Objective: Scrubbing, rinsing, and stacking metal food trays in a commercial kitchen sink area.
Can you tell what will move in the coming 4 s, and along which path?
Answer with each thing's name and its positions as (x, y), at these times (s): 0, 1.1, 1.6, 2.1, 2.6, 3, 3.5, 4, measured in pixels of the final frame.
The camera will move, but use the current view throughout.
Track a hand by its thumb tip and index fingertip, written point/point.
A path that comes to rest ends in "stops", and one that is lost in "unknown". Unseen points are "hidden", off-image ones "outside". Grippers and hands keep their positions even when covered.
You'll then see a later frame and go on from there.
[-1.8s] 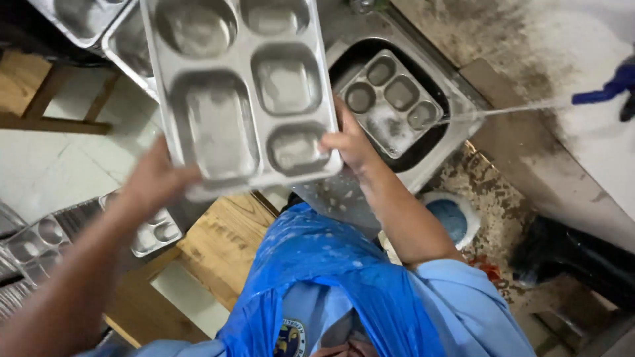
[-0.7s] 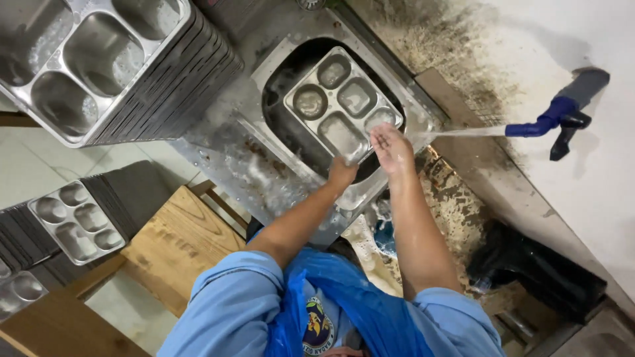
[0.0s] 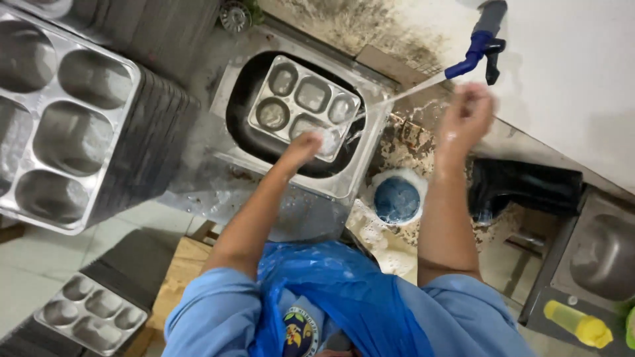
left hand: (321, 139)/(322, 137) (327, 173)/(321, 166) (290, 266)/(284, 262) (298, 329)/(294, 326) (269, 275)/(262, 279) (220, 244)/(210, 253) (249, 301)/(245, 308) (278, 337)/(280, 343)
right hand: (458, 87)/(464, 81) (371, 130)/(368, 122) (354, 111)/(357, 108) (387, 58)/(399, 63) (363, 123)/(360, 121) (351, 170)/(352, 165) (339, 157)/(339, 153) (332, 164)/(332, 160)

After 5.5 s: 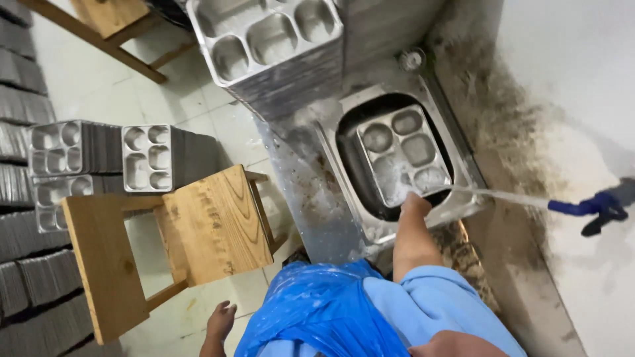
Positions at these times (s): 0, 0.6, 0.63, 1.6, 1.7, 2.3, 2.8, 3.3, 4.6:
steel five-compartment food tray: (403, 155) (406, 159) (408, 158) (438, 195) (441, 190) (430, 186) (425, 180) (460, 214) (436, 193)
left hand: (235, 304)/(229, 303) (205, 300)/(200, 301) (204, 295)/(200, 295) (344, 207)/(349, 195) (358, 207)/(363, 195) (372, 180)/(367, 166) (364, 177)/(356, 164) (436, 180)/(434, 180) (401, 149)/(403, 158)
right hand: (410, 194)/(416, 202) (411, 193)/(416, 198) (411, 192)/(417, 196) (469, 222)/(470, 228) (467, 219)/(468, 225) (455, 214)/(462, 217) (454, 210)/(460, 214) (477, 242)/(480, 251) (490, 231)/(481, 224)

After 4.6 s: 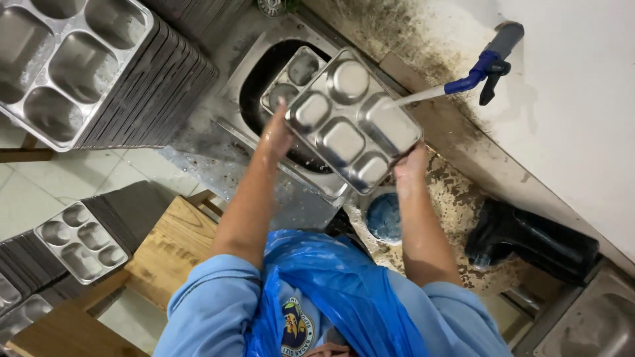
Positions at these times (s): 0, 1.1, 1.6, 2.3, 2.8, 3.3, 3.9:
steel five-compartment food tray: (353, 121) (373, 121) (371, 91) (174, 256) (166, 265) stops
steel five-compartment food tray: (301, 84) (301, 84) (301, 84) (301, 84) (301, 84) (301, 84) (313, 93)
left hand: (292, 100)/(304, 105) (344, 123)/(337, 122) (335, 118)/(342, 112) (178, 277)/(171, 277) (184, 286)/(194, 286) (222, 269)/(224, 270) (338, 150)/(338, 139)
right hand: (417, 128)/(408, 125) (384, 172)/(375, 168) (388, 132)/(397, 124) (383, 93)/(383, 93) (364, 142)/(369, 149) (346, 126)/(360, 119) (356, 121)/(364, 126)

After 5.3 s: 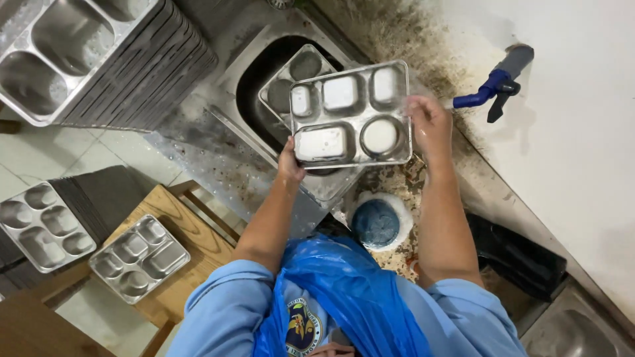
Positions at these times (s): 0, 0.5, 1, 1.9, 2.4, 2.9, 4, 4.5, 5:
steel five-compartment food tray: (350, 115) (365, 106) (406, 127) (382, 138) (357, 94) (334, 83) (344, 122) (145, 239) (134, 265)
left hand: (293, 133)/(300, 130) (306, 127)/(309, 125) (343, 122)/(336, 125) (353, 122)/(347, 111) (326, 101)/(316, 96) (273, 91)/(266, 88) (301, 148)/(297, 123) (154, 284)/(126, 284) (166, 274)/(169, 259)
right hand: (412, 104)/(408, 99) (423, 120)/(421, 113) (453, 159)/(448, 153) (398, 192)/(404, 183) (383, 132)/(372, 130) (373, 107)/(374, 113) (372, 118)/(367, 117) (338, 92)/(334, 96) (327, 133)/(327, 130)

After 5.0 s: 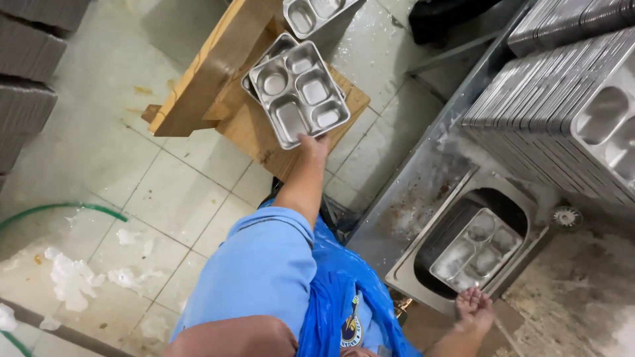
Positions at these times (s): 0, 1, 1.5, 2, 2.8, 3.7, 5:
steel five-compartment food tray: (476, 252) (476, 252) (476, 252) (470, 242) (548, 318) (498, 316) (505, 334)
left hand: (300, 135)/(309, 131) (320, 155)/(315, 136) (429, 276)/(438, 273) (431, 274)/(433, 268) (525, 339)/(542, 330) (484, 265)/(482, 259) (559, 320)/(520, 314)
right hand: (482, 292)/(482, 290) (476, 294)/(474, 294) (494, 310)/(489, 309) (474, 311)/(468, 307) outside outside outside

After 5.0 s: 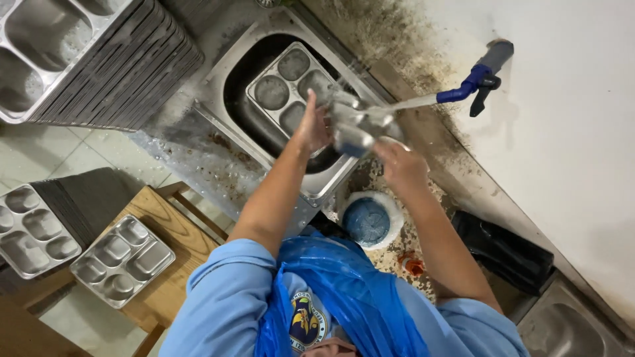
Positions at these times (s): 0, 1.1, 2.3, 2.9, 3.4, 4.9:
steel five-compartment food tray: (359, 124) (359, 135) (126, 271) (126, 262) stops
left hand: (317, 88)/(336, 104) (330, 121)/(329, 120) (98, 272)/(100, 267) (186, 270)/(181, 263) (193, 280)/(188, 275) (206, 267)/(203, 262)
right hand: (383, 155)/(377, 147) (396, 99)/(393, 89) (330, 147)/(326, 142) (345, 138)/(347, 135) (338, 127)/(351, 123) (293, 146)/(295, 131)

